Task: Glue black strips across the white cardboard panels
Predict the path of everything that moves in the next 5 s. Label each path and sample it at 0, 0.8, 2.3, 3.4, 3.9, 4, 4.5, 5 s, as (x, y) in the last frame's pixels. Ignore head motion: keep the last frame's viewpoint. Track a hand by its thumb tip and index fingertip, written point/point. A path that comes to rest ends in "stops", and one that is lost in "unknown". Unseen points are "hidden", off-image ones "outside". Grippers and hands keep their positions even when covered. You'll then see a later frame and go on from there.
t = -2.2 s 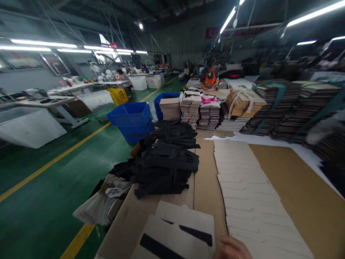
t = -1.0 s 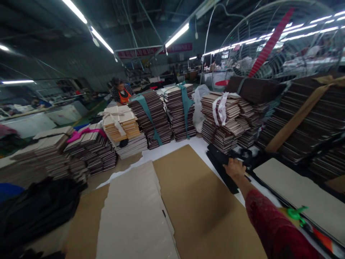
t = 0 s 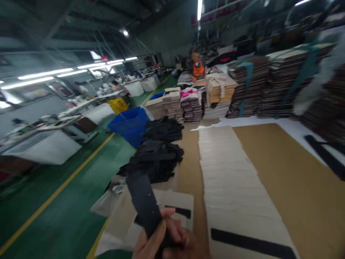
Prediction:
bunch of black strips: (268, 184) outside (104, 240) (75, 224) (79, 227) (79, 230) (82, 218) (91, 223)

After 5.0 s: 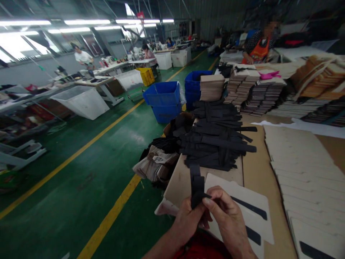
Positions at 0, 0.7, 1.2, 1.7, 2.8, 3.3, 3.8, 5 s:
bunch of black strips: (197, 194) (166, 203) (182, 206) (188, 199) (184, 195) (183, 192) (183, 192) (187, 197)
black strip: hidden (286, 229) (234, 210) (225, 204) (225, 197) (230, 198) stops
left hand: (209, 200)/(209, 214) (176, 210)/(177, 212) (190, 207)/(197, 205) (196, 200)/(202, 197) (191, 201)/(200, 199) (190, 198)/(200, 197) (191, 198)/(200, 196) (196, 197)/(210, 191)
right hand: (206, 199)/(211, 204) (271, 203)/(271, 205) (226, 198)/(226, 202) (209, 187)/(208, 191) (236, 206)/(235, 200) (260, 218)/(262, 220) (259, 215)/(263, 218) (252, 222)/(234, 202)

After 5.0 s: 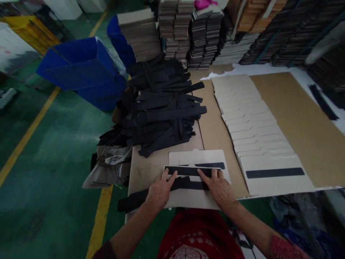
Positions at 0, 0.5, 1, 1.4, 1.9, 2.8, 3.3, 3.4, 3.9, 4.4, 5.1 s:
bunch of black strips: (154, 193) (151, 193) (155, 204) (162, 209) (175, 199) (141, 189) (158, 176) (159, 176) (158, 176) (156, 175) (153, 174)
black strip: (192, 172) (197, 177) stops
black strip: hidden hidden hidden hidden hidden (205, 164) (196, 165) (196, 164) (196, 164) (200, 157) (198, 155)
white cardboard panel: (193, 189) (193, 189) (201, 194) stops
left hand: (163, 186)/(176, 172) (160, 189)/(172, 174) (162, 205)/(174, 185) (178, 200)/(178, 210) (187, 198)/(187, 210) (157, 186)/(164, 183) (168, 176)/(174, 167) stops
right hand: (215, 180)/(199, 170) (222, 189)/(224, 181) (223, 184)/(226, 179) (190, 191)/(187, 179) (186, 189)/(183, 181) (195, 159)/(198, 161) (178, 158)/(179, 159) (178, 158)/(179, 159) (178, 158)/(180, 158) (220, 157)/(220, 157) (221, 151)/(223, 150)

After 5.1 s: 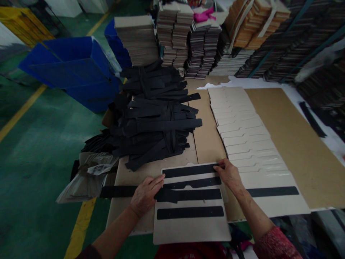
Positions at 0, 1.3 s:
left hand: (156, 191)/(165, 183) (158, 186)/(171, 175)
right hand: (216, 166)/(218, 165) (207, 180)/(192, 169)

